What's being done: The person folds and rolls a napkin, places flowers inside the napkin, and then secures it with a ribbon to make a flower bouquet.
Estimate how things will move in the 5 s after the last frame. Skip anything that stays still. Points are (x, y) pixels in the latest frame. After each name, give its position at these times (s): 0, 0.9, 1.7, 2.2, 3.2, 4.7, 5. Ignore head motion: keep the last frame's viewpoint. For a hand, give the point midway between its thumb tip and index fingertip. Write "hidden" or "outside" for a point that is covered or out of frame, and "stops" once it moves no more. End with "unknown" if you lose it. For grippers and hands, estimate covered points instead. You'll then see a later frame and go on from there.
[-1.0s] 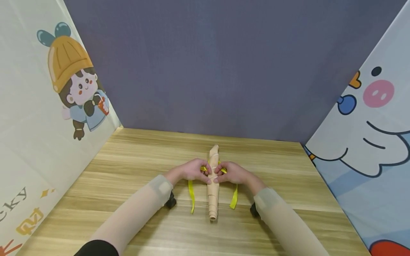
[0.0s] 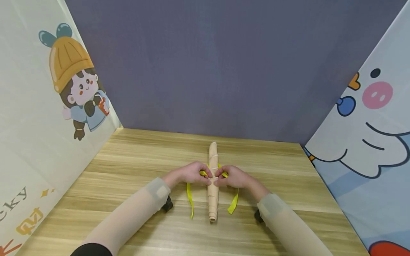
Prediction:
yellow ribbon: (220, 166) (220, 172) (223, 185) (223, 187) (219, 176) stops
left hand: (212, 182) (212, 187) (211, 192) (211, 195) (199, 176) (180, 170) (179, 170)
right hand: (217, 181) (217, 187) (217, 193) (217, 197) (234, 180) (252, 174) (256, 176)

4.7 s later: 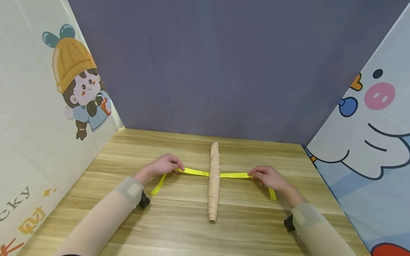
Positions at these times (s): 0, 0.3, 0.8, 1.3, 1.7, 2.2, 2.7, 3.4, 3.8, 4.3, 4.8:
yellow ribbon: (220, 175) (220, 176) (220, 175) (220, 175) (221, 174) (220, 175) (221, 175) (221, 175) (221, 169) (220, 163) (219, 162)
left hand: (181, 170) (180, 170) (179, 169) (186, 161) (196, 158) (204, 156) (207, 152) (212, 147) (217, 147) (219, 153) (220, 156)
right hand: (253, 175) (257, 176) (261, 173) (259, 164) (253, 160) (242, 159) (239, 159) (233, 151) (228, 149) (220, 144) (219, 145)

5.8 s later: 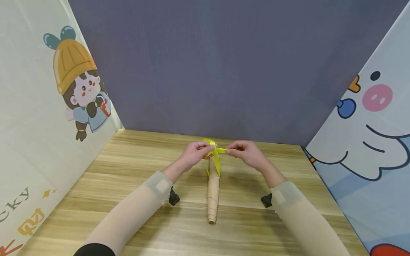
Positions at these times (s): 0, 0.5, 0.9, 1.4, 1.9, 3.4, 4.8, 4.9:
yellow ribbon: (216, 156) (214, 159) (215, 166) (214, 168) (217, 169) stops
left hand: (216, 149) (213, 153) (215, 161) (215, 158) (217, 167) (217, 167) (215, 170) (215, 170)
right hand: (228, 152) (232, 152) (235, 152) (235, 152) (235, 150) (234, 151) (236, 153) (237, 154)

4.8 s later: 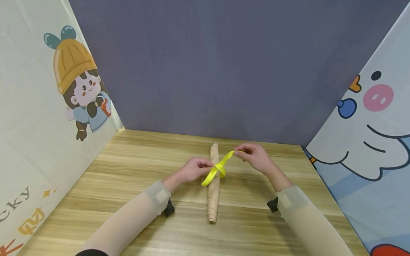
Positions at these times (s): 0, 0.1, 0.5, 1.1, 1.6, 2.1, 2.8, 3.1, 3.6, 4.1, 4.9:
yellow ribbon: (218, 166) (219, 166) (218, 167) (217, 166) (215, 165) (215, 169) (215, 174) stops
left hand: (215, 170) (215, 170) (213, 170) (212, 172) (207, 168) (201, 170) (189, 172) (187, 172) stops
right hand: (236, 153) (237, 154) (240, 157) (241, 158) (245, 162) (249, 169) (255, 176) (256, 178) (258, 181) (259, 181) (262, 180)

